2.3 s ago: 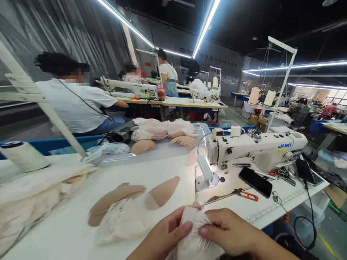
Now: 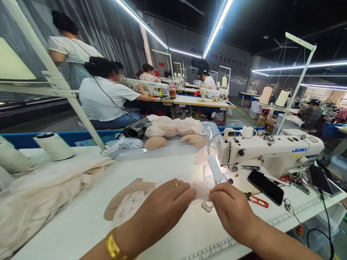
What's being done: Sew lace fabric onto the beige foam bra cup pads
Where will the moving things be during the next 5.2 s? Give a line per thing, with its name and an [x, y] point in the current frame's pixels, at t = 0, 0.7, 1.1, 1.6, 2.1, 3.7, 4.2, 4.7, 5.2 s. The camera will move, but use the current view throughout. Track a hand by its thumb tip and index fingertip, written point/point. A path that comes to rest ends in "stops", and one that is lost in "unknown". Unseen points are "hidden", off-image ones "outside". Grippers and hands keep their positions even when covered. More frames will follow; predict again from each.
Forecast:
cream lace fabric piece: [202, 194] [193, 191] [193, 192] [213, 199] [214, 197] [198, 232] [199, 230] [199, 226] [213, 214]
beige foam bra cup pad: [198, 192] [214, 193] [214, 195] [217, 193] [217, 191] [206, 233] [207, 232] [205, 227] [214, 200]
right hand: [218, 199]/[206, 204] [224, 200]/[217, 209] [223, 203]/[218, 212] [227, 195]/[220, 198] [227, 191]/[225, 195] [226, 236]/[230, 211] [225, 237]/[229, 210] unknown

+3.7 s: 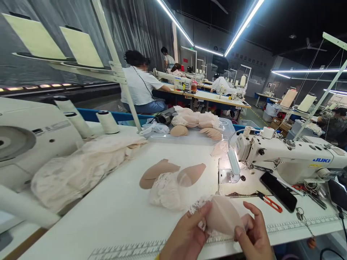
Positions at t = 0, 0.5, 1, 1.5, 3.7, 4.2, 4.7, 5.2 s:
cream lace fabric piece: [213, 215] [213, 214] [215, 210] [225, 204] [230, 190] [234, 186] [234, 184] [232, 192]
beige foam bra cup pad: [224, 216] [223, 216] [225, 212] [227, 194] [231, 185] [234, 181] [234, 179] [231, 193]
left hand: [213, 200]/[212, 190] [211, 197]/[215, 194] [219, 195]/[221, 193] [216, 219]/[217, 225] [226, 178]/[230, 184] [229, 175]/[230, 185] [227, 180]/[237, 182] [219, 193]/[225, 194]

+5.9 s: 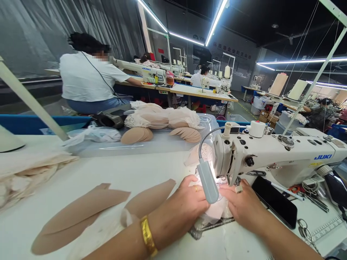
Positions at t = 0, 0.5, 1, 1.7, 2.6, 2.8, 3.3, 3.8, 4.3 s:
cream lace fabric piece: [216, 207] [216, 205] [217, 204] [215, 199] [204, 201] [192, 198] [190, 180] stops
beige foam bra cup pad: [216, 209] [216, 206] [217, 206] [218, 206] [211, 206] [199, 199] [195, 191] stops
cream lace fabric piece: [103, 235] [103, 235] [103, 235] [103, 235] outside outside outside outside outside
beige foam bra cup pad: [151, 199] [151, 199] [151, 199] [151, 199] [151, 199] [151, 199] [151, 199] [156, 198] [159, 257]
right hand: [232, 201]/[217, 192] [234, 198]/[221, 192] [234, 190]/[224, 192] [230, 207]/[225, 215] [231, 201]/[222, 208] [216, 223]/[200, 229] [183, 241]/[190, 250] [196, 220]/[200, 227] [211, 204]/[201, 219]

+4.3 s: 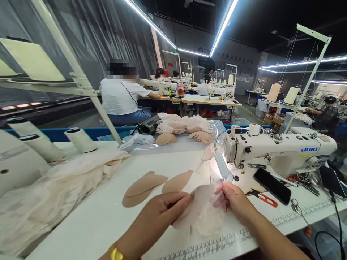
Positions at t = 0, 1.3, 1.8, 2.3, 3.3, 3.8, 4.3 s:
cream lace fabric piece: [210, 217] [192, 187] [193, 184] [214, 196] [215, 181] [201, 197] [208, 217]
beige foam bra cup pad: [194, 204] [221, 191] [221, 190] [223, 190] [220, 183] [210, 200] [213, 219]
left hand: [189, 193]/[185, 210] [211, 188]/[215, 196] [213, 187]/[220, 191] unknown
right hand: [222, 180]/[216, 194] [230, 188]/[224, 193] [231, 190]/[225, 196] [234, 189]/[228, 193] [233, 185]/[229, 190] [215, 206]/[217, 193] [226, 206]/[222, 188]

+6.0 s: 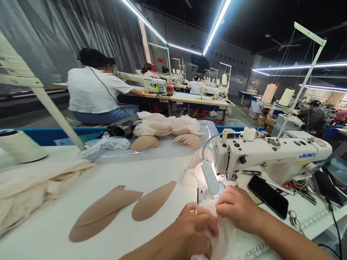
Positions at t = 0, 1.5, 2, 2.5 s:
cream lace fabric piece: [217, 242] [215, 223] [215, 217] [214, 210]
beige foam bra cup pad: [215, 220] [216, 205] [217, 201] [217, 196]
right hand: [218, 212]/[216, 223] [229, 196]/[218, 200] [232, 197]/[222, 200] [233, 190]/[226, 194]

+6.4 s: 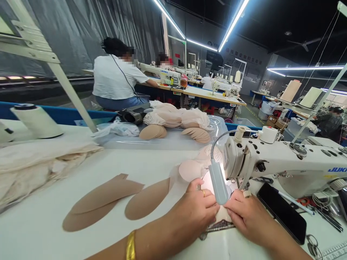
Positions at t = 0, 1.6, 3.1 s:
cream lace fabric piece: [217, 206] [215, 207] [201, 162]
beige foam bra cup pad: [221, 212] [221, 209] [202, 164]
left hand: [212, 207]/[215, 213] [219, 192]/[222, 204] [158, 232]/[158, 234]
right hand: [231, 208]/[227, 216] [230, 202]/[225, 203] unknown

